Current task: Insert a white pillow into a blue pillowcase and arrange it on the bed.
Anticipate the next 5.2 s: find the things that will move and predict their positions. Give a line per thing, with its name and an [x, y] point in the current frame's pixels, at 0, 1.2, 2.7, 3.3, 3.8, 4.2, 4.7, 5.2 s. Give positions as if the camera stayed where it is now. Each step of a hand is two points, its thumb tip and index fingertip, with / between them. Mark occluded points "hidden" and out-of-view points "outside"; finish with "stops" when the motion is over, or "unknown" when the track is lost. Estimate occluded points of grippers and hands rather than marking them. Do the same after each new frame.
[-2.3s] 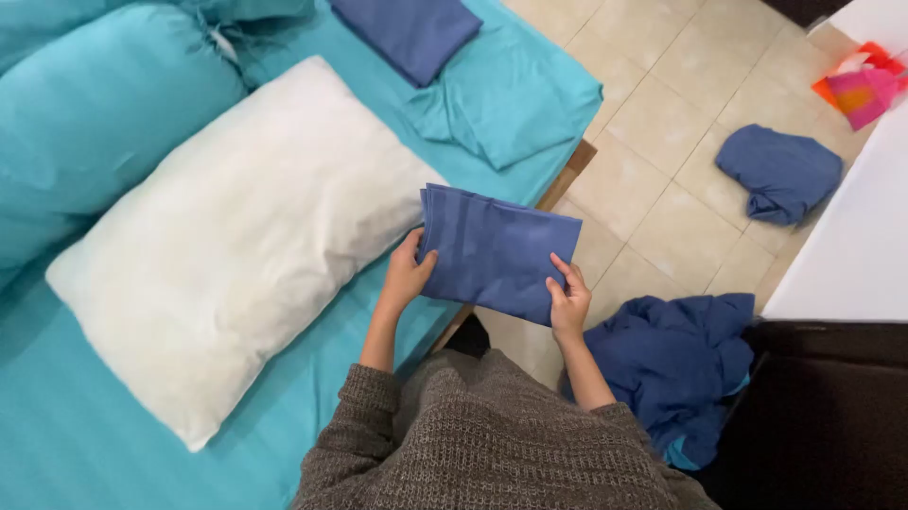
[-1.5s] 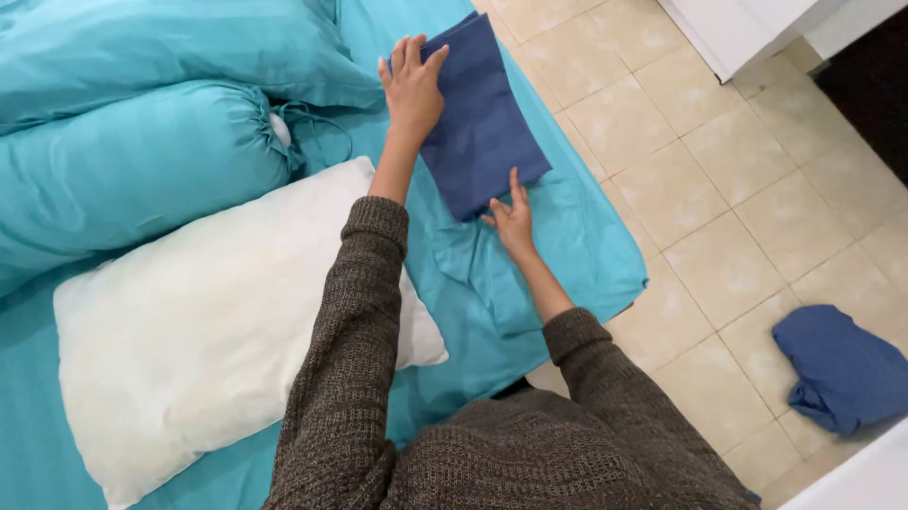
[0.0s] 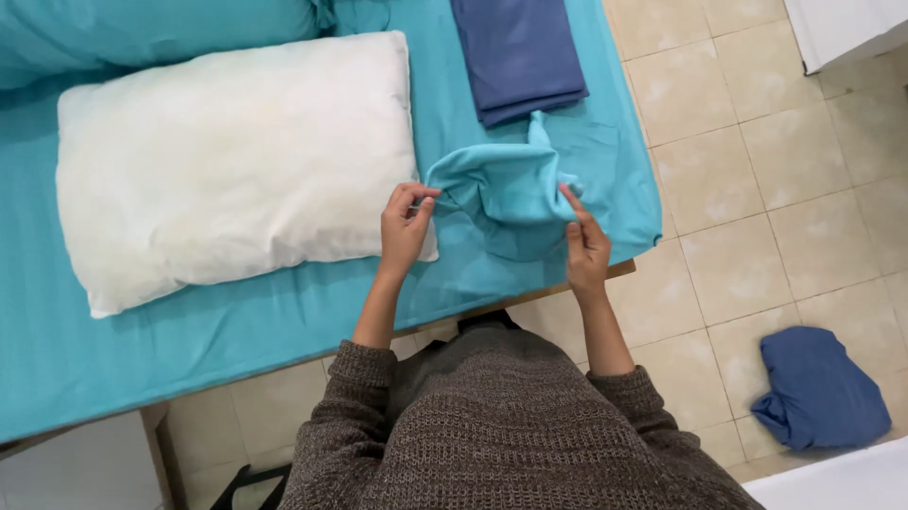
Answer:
turquoise pillowcase: [508, 187] [281, 413] [128, 365] outside [73, 304] [84, 304] [66, 311] [28, 308]
left hand: [430, 199]/[436, 195] [261, 370]/[288, 347] [139, 410]/[148, 405] outside [80, 387]/[57, 394] [8, 425]/[13, 420] [118, 417]/[126, 404] [40, 472]/[29, 467]
right hand: [573, 221]/[565, 213] [297, 358]/[254, 310] [134, 268]/[117, 273] outside [198, 221]/[172, 196] [192, 203]/[189, 158] [111, 172]/[70, 128] [55, 52]/[61, 50]

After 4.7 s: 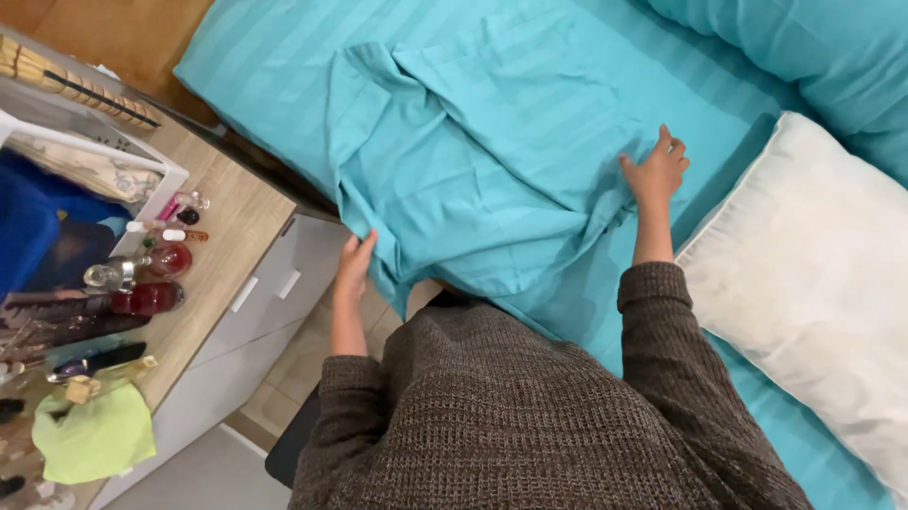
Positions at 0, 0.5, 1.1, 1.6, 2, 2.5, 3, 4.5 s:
turquoise pillowcase: [482, 163] [508, 157] [552, 155] [565, 162] [584, 159] [582, 174] [589, 164] [507, 171]
left hand: [374, 232]/[376, 224] [337, 222]/[321, 199] [519, 239]/[558, 220] [494, 272]/[492, 232] [486, 280]/[485, 259] [479, 282]/[478, 278] [456, 245]/[449, 242] [341, 203]/[345, 195]
right hand: [626, 157]/[668, 127] [747, 115]/[743, 112] [589, 146]/[600, 125] [594, 149]/[609, 126] [709, 149]/[735, 127] [659, 187]/[655, 168] [656, 165]/[658, 154] [631, 351]/[630, 350]

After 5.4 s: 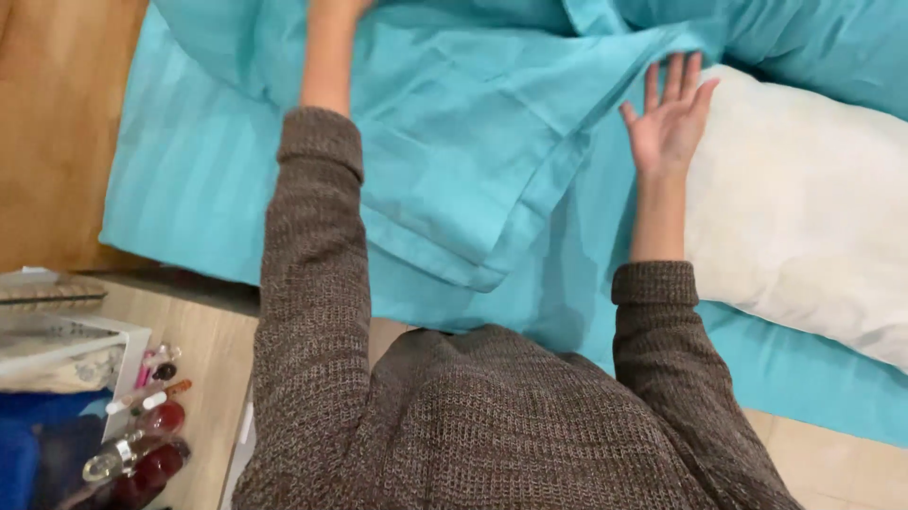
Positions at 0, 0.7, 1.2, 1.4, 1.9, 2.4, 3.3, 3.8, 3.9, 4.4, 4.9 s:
turquoise pillowcase: [461, 120] [442, 65] [420, 50] [412, 113] [385, 144] [373, 169] [355, 185] [335, 183] [333, 180] [321, 143] [328, 121]
white pillow: [802, 205] [802, 205] [802, 205] [802, 205] [733, 163] [711, 177] [619, 210] [584, 218] [584, 220] [584, 221] [626, 232]
right hand: [713, 84]/[687, 58] [579, 82]/[592, 62] outside [545, 48]/outside [604, 221]/[596, 166] [609, 188]/[621, 171] [466, 235]/[477, 223] [440, 278]/[437, 255] [449, 285]/[437, 256] [521, 116]/[523, 93] [520, 199]/[519, 154]

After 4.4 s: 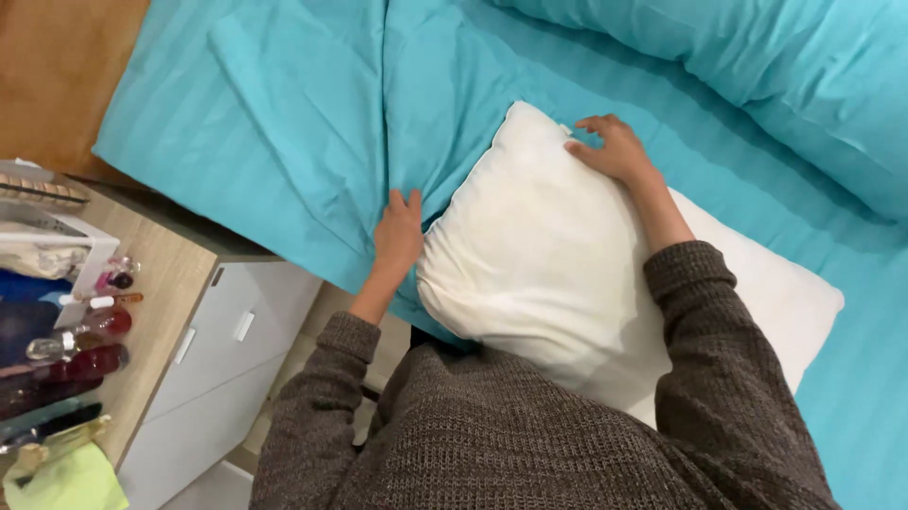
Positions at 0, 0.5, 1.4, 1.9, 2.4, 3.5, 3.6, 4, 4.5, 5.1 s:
turquoise pillowcase: [362, 120] [375, 100] [430, 123] [428, 151] [423, 158] [427, 164] [417, 170] [415, 165] [445, 164] [472, 171]
white pillow: [603, 269] [640, 306] [654, 315] [644, 303] [622, 267] [616, 268] [602, 268] [583, 268] [606, 275] [622, 288]
left hand: [413, 221]/[414, 196] [533, 103]/[537, 87] [627, 204]/[634, 170] [423, 298]/[415, 286] [429, 288]/[421, 288] [499, 313]/[491, 301] [479, 316]/[470, 307] [421, 294]/[390, 286] [493, 308]/[493, 291] [482, 313]/[474, 296]
right hand: [567, 150]/[574, 128] [549, 231]/[559, 187] [574, 207]/[580, 193] [546, 252]/[561, 216] [444, 277]/[441, 260] [500, 208]/[514, 213] [465, 236]/[473, 232] [490, 197]/[472, 169] [625, 172]/[606, 160] [652, 175]/[635, 160]

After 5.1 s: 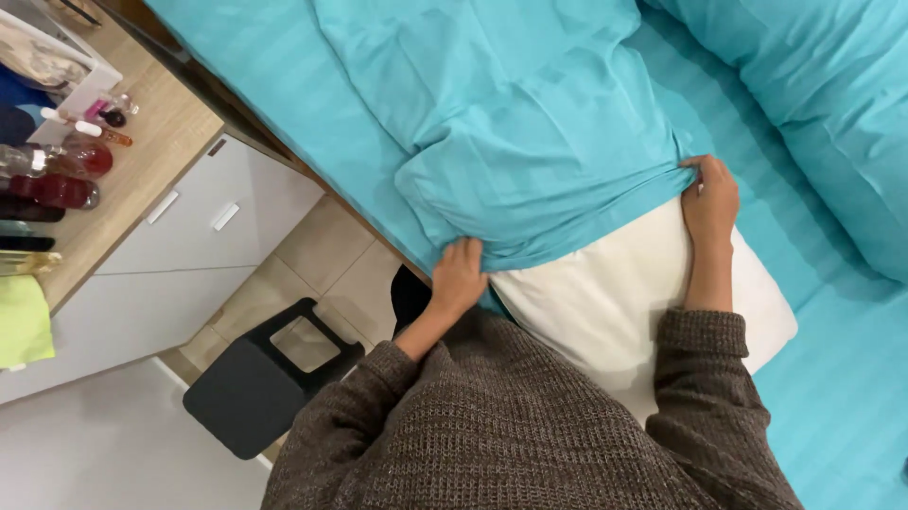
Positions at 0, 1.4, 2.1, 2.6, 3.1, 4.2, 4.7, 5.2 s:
turquoise pillowcase: [525, 127] [462, 118] [497, 131] [497, 153] [503, 144] [518, 167] stops
white pillow: [624, 290] [578, 276] [592, 287] [588, 300] [576, 297] [590, 308] [590, 316] [592, 319]
left hand: [486, 272]/[485, 252] [448, 270]/[420, 240] [459, 285]/[463, 263] [447, 286]/[456, 282] [410, 219]/[415, 209] [444, 248]/[434, 241] [489, 264]/[478, 265] [493, 299]/[495, 297]
right hand: [695, 187]/[684, 168] [571, 186]/[562, 155] [676, 192]/[667, 173] [681, 194]/[667, 184] [642, 106]/[643, 106] [664, 158]/[668, 140] [671, 177]/[671, 180] [661, 230]/[657, 232]

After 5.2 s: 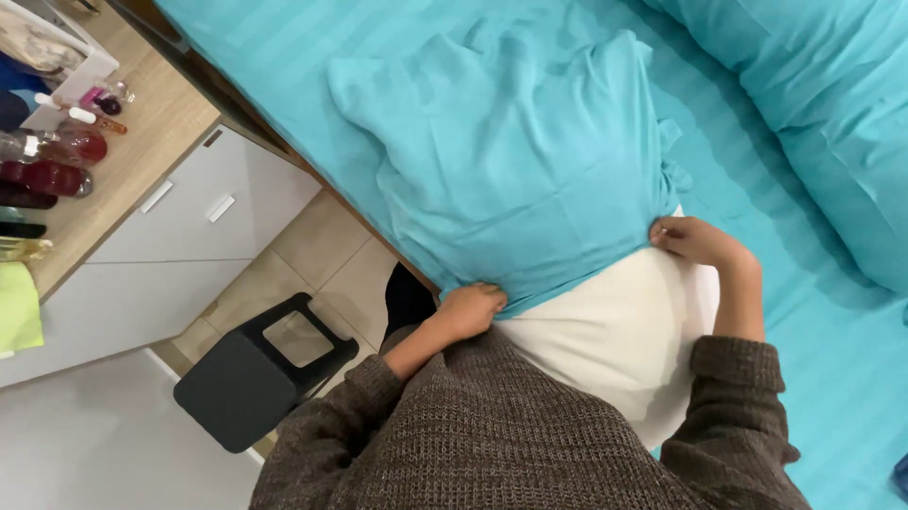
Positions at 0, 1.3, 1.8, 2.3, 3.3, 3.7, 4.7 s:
turquoise pillowcase: [518, 170] [520, 159] [529, 152] [538, 173] [545, 191] [545, 180] [534, 184]
left hand: [497, 305]/[499, 303] [477, 248]/[459, 234] [484, 245]/[476, 244] [462, 256]/[460, 254] [451, 247]/[435, 237] [486, 250]/[474, 252] [498, 300]/[496, 292]
right hand: [665, 238]/[661, 239] [642, 138]/[653, 135] [694, 172]/[697, 175] [695, 171]/[696, 168] [691, 183]/[683, 170] [681, 156]/[683, 159] [665, 226]/[666, 225]

